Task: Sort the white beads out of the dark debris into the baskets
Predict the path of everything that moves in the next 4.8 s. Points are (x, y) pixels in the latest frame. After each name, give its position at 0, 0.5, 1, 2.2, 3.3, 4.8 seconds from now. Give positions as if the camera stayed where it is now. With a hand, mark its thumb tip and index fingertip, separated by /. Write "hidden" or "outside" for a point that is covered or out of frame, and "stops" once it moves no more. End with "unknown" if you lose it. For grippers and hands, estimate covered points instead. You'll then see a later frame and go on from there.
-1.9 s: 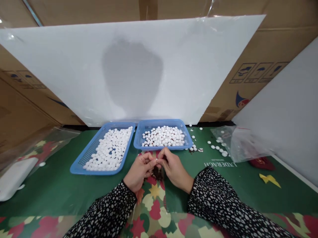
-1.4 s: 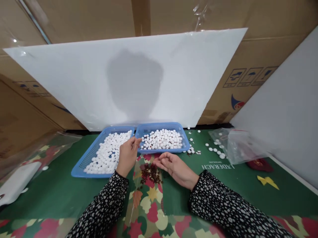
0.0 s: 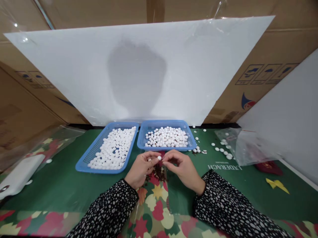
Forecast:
white bead: hidden (151, 160) hidden (160, 159) (160, 159) (163, 163)
left hand: (161, 157)/(160, 157) (162, 157)/(160, 155) (160, 155)/(159, 158) (162, 157)/(158, 159) (162, 158)/(156, 159) (168, 164)/(160, 164)
right hand: (164, 162)/(164, 162) (165, 162)/(166, 163) (193, 133)/(194, 135) (165, 163)/(164, 164) (163, 163)/(160, 158) (168, 164)/(164, 165)

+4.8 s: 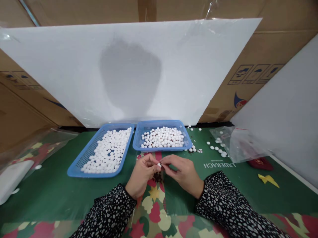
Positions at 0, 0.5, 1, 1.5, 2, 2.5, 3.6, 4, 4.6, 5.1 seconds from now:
white bead: hidden hidden (140, 171) (135, 165) (143, 161) (151, 156) (155, 158) (176, 138) hidden hidden
left hand: (164, 166)/(156, 166) (161, 164)/(152, 167) (145, 150)/(149, 153) (133, 151)/(133, 154) (154, 155)/(154, 153) (153, 156)/(151, 150) (154, 158)/(150, 155) (112, 166)/(112, 157) (121, 156)/(122, 155) (128, 145)/(126, 148)
right hand: (164, 165)/(160, 166) (162, 169)/(156, 167) (159, 146)/(155, 143) (166, 176)/(166, 180) (165, 158)/(166, 159) (159, 159)/(158, 160) (157, 160)/(153, 157) (173, 141)/(168, 136) (158, 175)/(152, 175) (159, 174)/(159, 176)

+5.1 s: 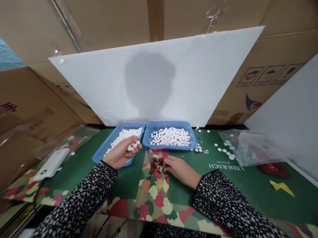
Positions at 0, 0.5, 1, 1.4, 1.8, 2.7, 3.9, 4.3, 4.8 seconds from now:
handful of white beads: (133, 146) (156, 159) (153, 153) (153, 154) (155, 155) (154, 157) (155, 163) (156, 160) (154, 155)
left hand: (139, 140)/(137, 142) (163, 151)/(162, 154) (163, 154)/(162, 152) (163, 154)/(163, 154) (164, 154)/(164, 156) (165, 156)/(161, 160) (161, 152)/(164, 154) (161, 151)/(162, 156) (163, 153)/(161, 157)
right hand: (165, 167)/(164, 169) (170, 163)/(166, 165) (169, 164)/(168, 165) (168, 161)/(167, 161) (167, 158)/(167, 159) (166, 158)/(163, 156) (172, 154)/(173, 156) (167, 157)/(167, 158) (165, 158)/(165, 160)

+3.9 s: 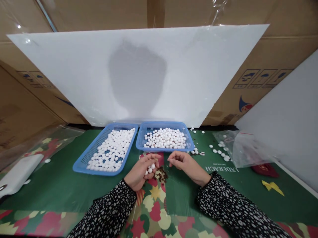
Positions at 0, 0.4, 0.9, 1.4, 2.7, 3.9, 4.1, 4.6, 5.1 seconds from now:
handful of white beads: (151, 169) (151, 166) (150, 161) (150, 161) (149, 163) (152, 163) stops
left hand: (158, 157)/(160, 158) (158, 156)/(158, 161) (159, 158)/(158, 162) (161, 160)/(156, 164) (159, 159)/(160, 159) (163, 162)/(161, 164) stops
right hand: (170, 159)/(170, 161) (164, 163)/(164, 163) (162, 164)/(162, 166) (161, 165)/(163, 167) (166, 169)/(169, 173) (163, 163)/(165, 166) (163, 164)/(165, 166) (164, 164)/(161, 164) (163, 165)/(159, 163)

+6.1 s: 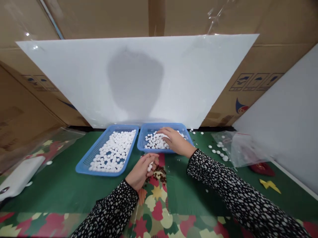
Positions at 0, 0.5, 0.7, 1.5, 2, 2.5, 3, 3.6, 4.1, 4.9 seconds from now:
handful of white beads: (150, 167) (148, 162) (149, 162) (153, 162) (155, 164) (154, 164) (152, 159) hidden hidden hidden
left hand: (156, 155)/(158, 157) (159, 159)/(157, 159) (157, 155)/(156, 157) (162, 160)/(161, 162) (166, 164)/(161, 166) (164, 162)/(159, 165) (161, 157)/(156, 160) (156, 156)/(158, 161) (163, 162)/(161, 163) (164, 162)/(161, 164)
right hand: (164, 137)/(158, 136) (166, 172)/(163, 175) (165, 174)/(162, 176) (167, 160)/(166, 161) (167, 162)/(164, 163) (165, 164)/(162, 163) (160, 161)/(160, 159) (166, 171)/(167, 171) (169, 171)/(169, 173) (165, 166)/(165, 166)

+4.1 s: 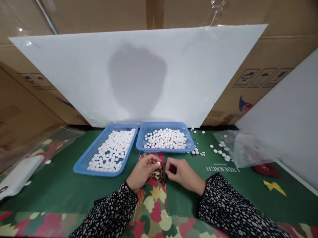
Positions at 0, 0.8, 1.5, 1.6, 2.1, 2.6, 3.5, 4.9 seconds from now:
white bead: (158, 163) (160, 164) (160, 164) (160, 164) (160, 165) (174, 140) hidden hidden
left hand: (162, 163)/(160, 163) (162, 163)/(160, 165) (162, 163)/(162, 164) (162, 163)/(162, 164) (160, 165)/(162, 168) (148, 151)/(148, 165) (159, 161)/(159, 160) (160, 164)/(161, 165)
right hand: (167, 172)/(167, 174) (164, 167)/(164, 167) (164, 166)/(164, 167) (164, 166)/(164, 167) (163, 166)/(165, 168) (175, 144)/(171, 141) (163, 163)/(163, 164) (161, 164)/(163, 164)

